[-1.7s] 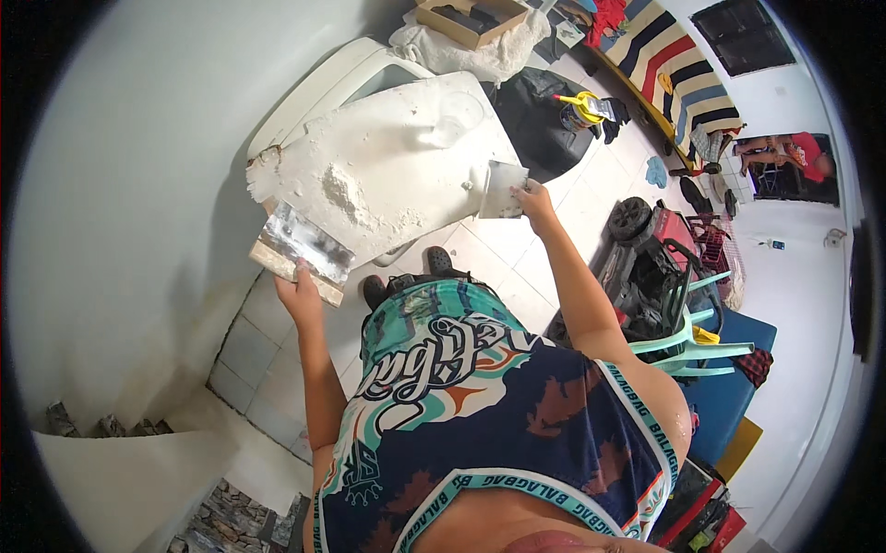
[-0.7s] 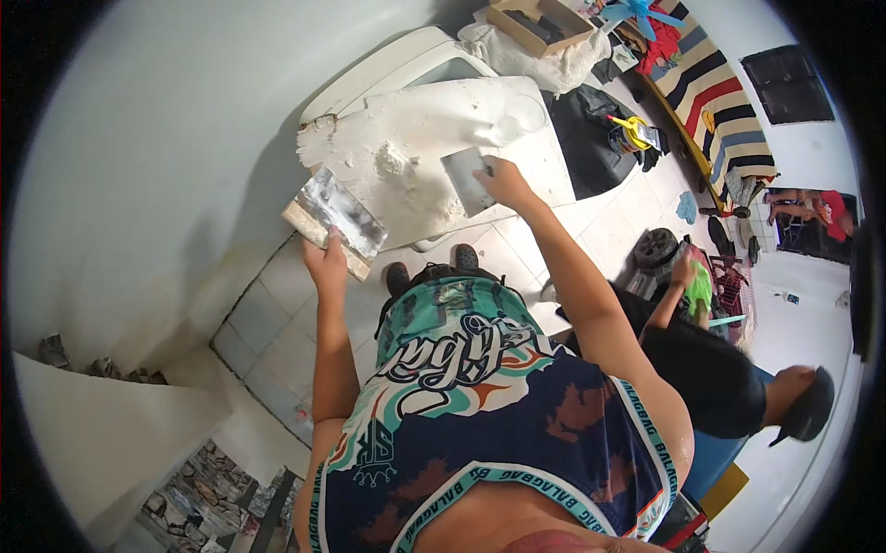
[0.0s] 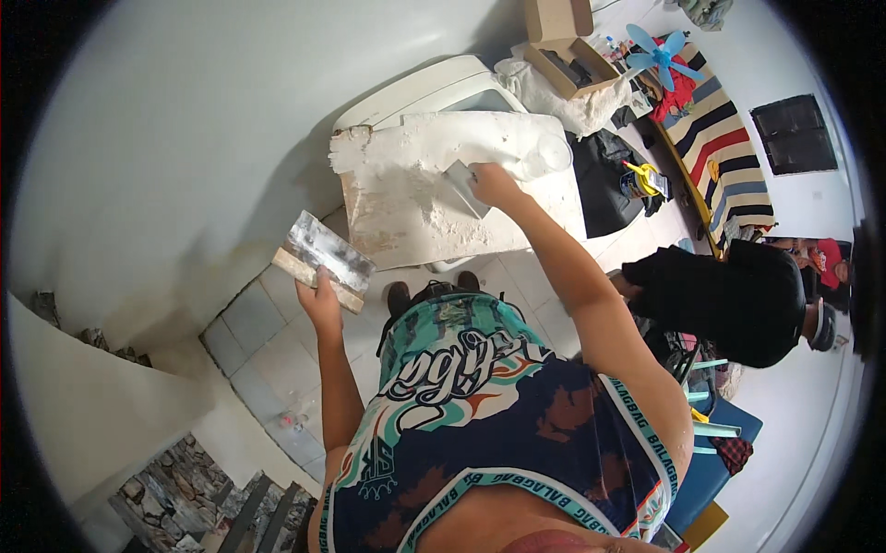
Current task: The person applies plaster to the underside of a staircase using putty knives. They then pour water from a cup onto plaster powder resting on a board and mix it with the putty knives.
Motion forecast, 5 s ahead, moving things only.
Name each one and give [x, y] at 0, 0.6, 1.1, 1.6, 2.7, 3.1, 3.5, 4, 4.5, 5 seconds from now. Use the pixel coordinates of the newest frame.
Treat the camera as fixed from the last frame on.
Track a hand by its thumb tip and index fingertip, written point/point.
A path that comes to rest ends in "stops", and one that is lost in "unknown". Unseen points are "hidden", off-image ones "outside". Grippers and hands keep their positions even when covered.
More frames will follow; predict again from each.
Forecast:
wide wooden-handled putty knife: [324, 260] [323, 254] [331, 236] [347, 229] [337, 232] [359, 219] [371, 220] [353, 238] [346, 236] [358, 229]
small metal scraper blade: [467, 188] [550, 218] [559, 251] [456, 198] [508, 237] [528, 227] [495, 210] [503, 232] [530, 240] [536, 235]
left hand: [321, 269]/[309, 258] [319, 265]/[308, 254] [328, 242]/[317, 233] [343, 236]/[334, 225] [332, 240]/[320, 228] [354, 226]/[344, 211] [366, 226]/[354, 211] [349, 246]/[340, 234] [340, 241]/[332, 232] [352, 232]/[344, 219]
right hand: [472, 178]/[475, 174] [555, 213]/[556, 211] [566, 248]/[564, 249] [465, 196]/[466, 193] [517, 258]/[506, 246] [530, 239]/[521, 229] [515, 224]/[508, 215] [514, 240]/[518, 242] [542, 253]/[545, 252] [529, 248]/[535, 239]

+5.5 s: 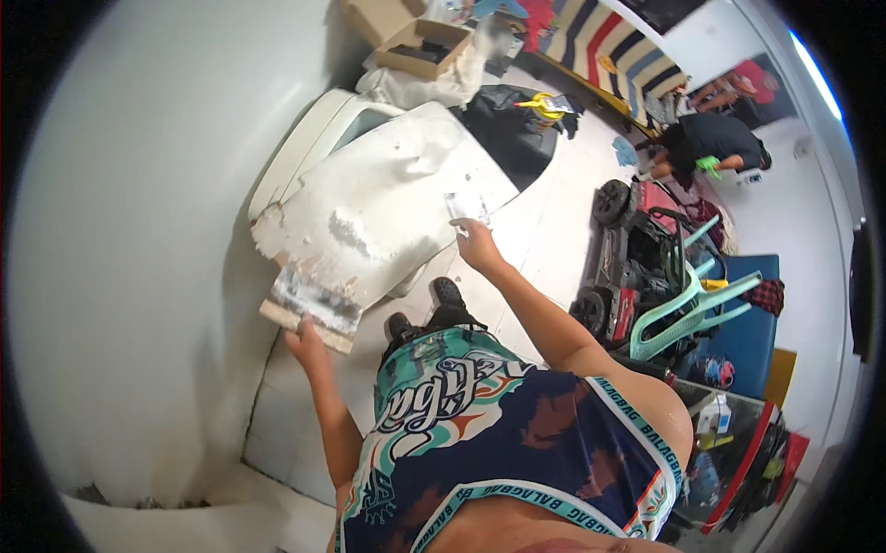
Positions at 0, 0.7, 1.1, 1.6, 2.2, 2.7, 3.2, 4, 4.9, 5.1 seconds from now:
wide wooden-handled putty knife: [312, 307] [314, 310] [318, 313] [317, 312] [313, 321] [310, 313] [306, 330] [315, 320] [381, 215] [380, 202]
small metal scraper blade: [467, 210] [465, 218] [465, 206] [389, 248] [388, 201] [390, 207] [380, 202] [384, 215] [398, 196] [399, 199]
left hand: [305, 317]/[299, 315] [307, 316]/[296, 309] [312, 313]/[305, 309] [312, 315]/[310, 312] [310, 324]/[301, 318] [306, 318]/[299, 312] [304, 334]/[293, 329] [313, 328]/[299, 324] [384, 221]/[366, 216] [385, 208]/[367, 204]
right hand: [459, 233]/[456, 224] [476, 223]/[488, 211] [466, 202]/[471, 194] [405, 239]/[398, 236] [405, 196]/[399, 194] [407, 213]/[388, 216] [401, 202]/[383, 208] [397, 220]/[385, 224] [395, 188]/[399, 190] [397, 192]/[401, 196]

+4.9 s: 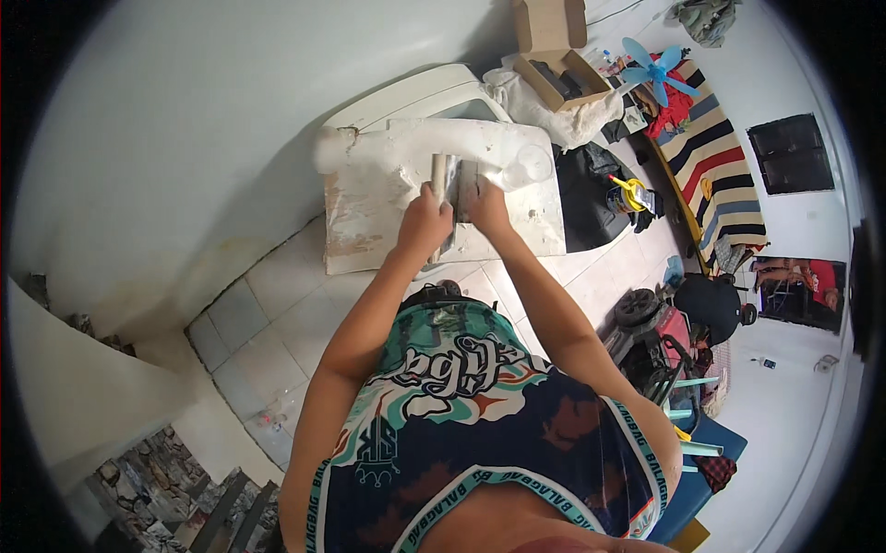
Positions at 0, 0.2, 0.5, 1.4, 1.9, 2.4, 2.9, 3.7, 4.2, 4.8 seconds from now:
wide wooden-handled putty knife: [444, 198] [451, 187] [423, 182] [423, 199] [438, 204] [424, 194] [400, 207] [328, 244] stops
small metal scraper blade: [468, 191] [471, 193] [484, 186] [460, 197] [485, 214] [491, 223] [458, 206] [506, 214] [506, 241] [511, 247]
left hand: [444, 204]/[431, 191] [451, 194]/[439, 181] [425, 182]/[412, 171] [415, 187]/[426, 190] [432, 192]/[443, 197] [418, 187]/[418, 184] [393, 199]/[385, 194] [321, 241]/[311, 232] stops
right hand: [471, 182]/[472, 186] [470, 187]/[471, 192] [490, 184]/[491, 186] [457, 171]/[453, 190] [477, 188]/[483, 208] [493, 210]/[502, 221] [452, 210]/[454, 208] [503, 228]/[499, 224] [507, 263]/[502, 257] [499, 177]/[532, 159]

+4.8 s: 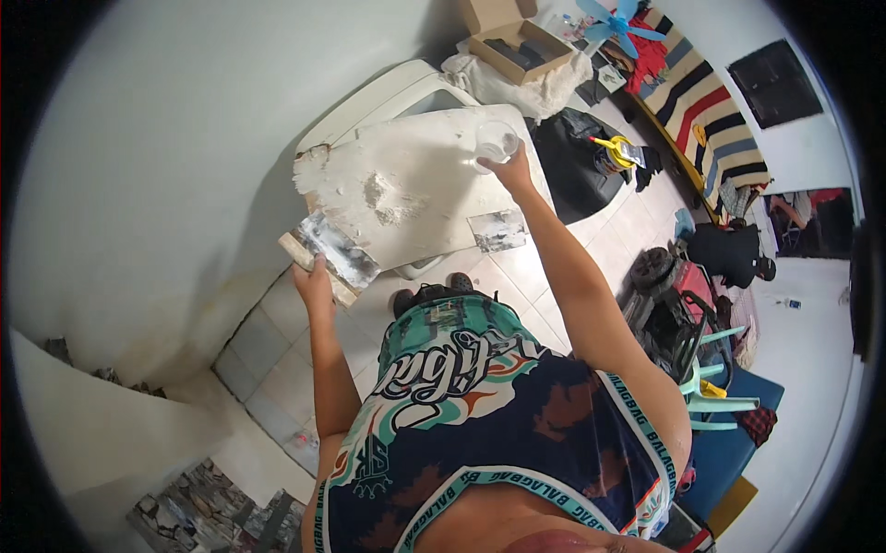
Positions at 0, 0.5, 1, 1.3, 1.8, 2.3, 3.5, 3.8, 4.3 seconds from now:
wide wooden-handled putty knife: [330, 257] [319, 283] [322, 287] [320, 289] [318, 286] [322, 276] [313, 280] [304, 292] [312, 279]
small metal scraper blade: [497, 231] [497, 231] [497, 231] [497, 231] [497, 231] [497, 231] [442, 160] [433, 186] [428, 164]
clear plastic cup: [494, 144] [435, 178] [424, 181] [427, 180] [484, 143] [506, 145] stops
left hand: [320, 257]/[307, 248] [311, 282]/[301, 278] [312, 287]/[302, 282] [312, 289]/[302, 285] [310, 287]/[301, 282] [314, 276]/[303, 269] [303, 281]/[295, 276] [296, 293]/[288, 287] [303, 281]/[295, 274]
right hand: [478, 162]/[508, 137] [452, 185]/[444, 156] [455, 178]/[441, 157] [463, 175]/[450, 154] [492, 154]/[512, 134] [524, 182]/[551, 171] [469, 165]/[465, 157] [464, 189]/[453, 184] [455, 169]/[440, 161]

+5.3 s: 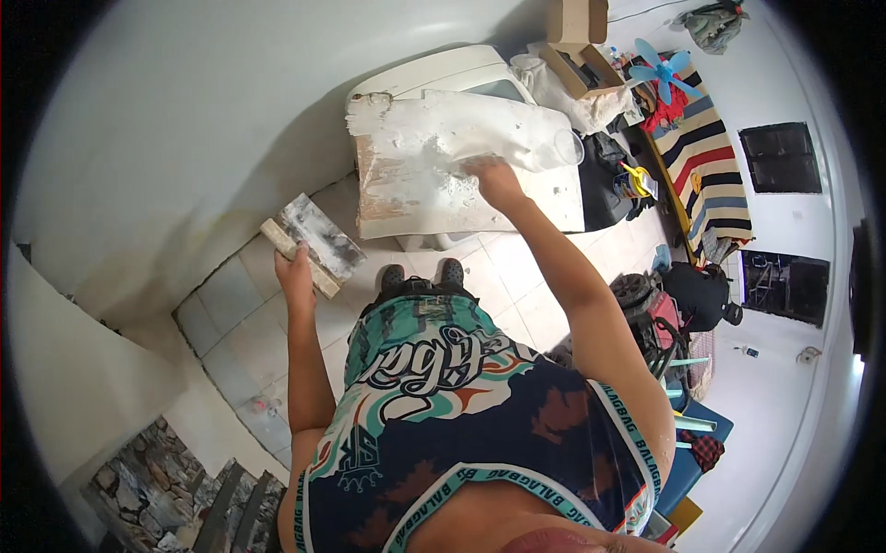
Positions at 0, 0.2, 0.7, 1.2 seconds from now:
small metal scraper blade: [469, 167] [488, 174] [481, 175] [492, 174]
right hand: [488, 178]/[470, 169] [501, 184]/[481, 175] [497, 189]/[472, 175] [508, 188]/[484, 177]

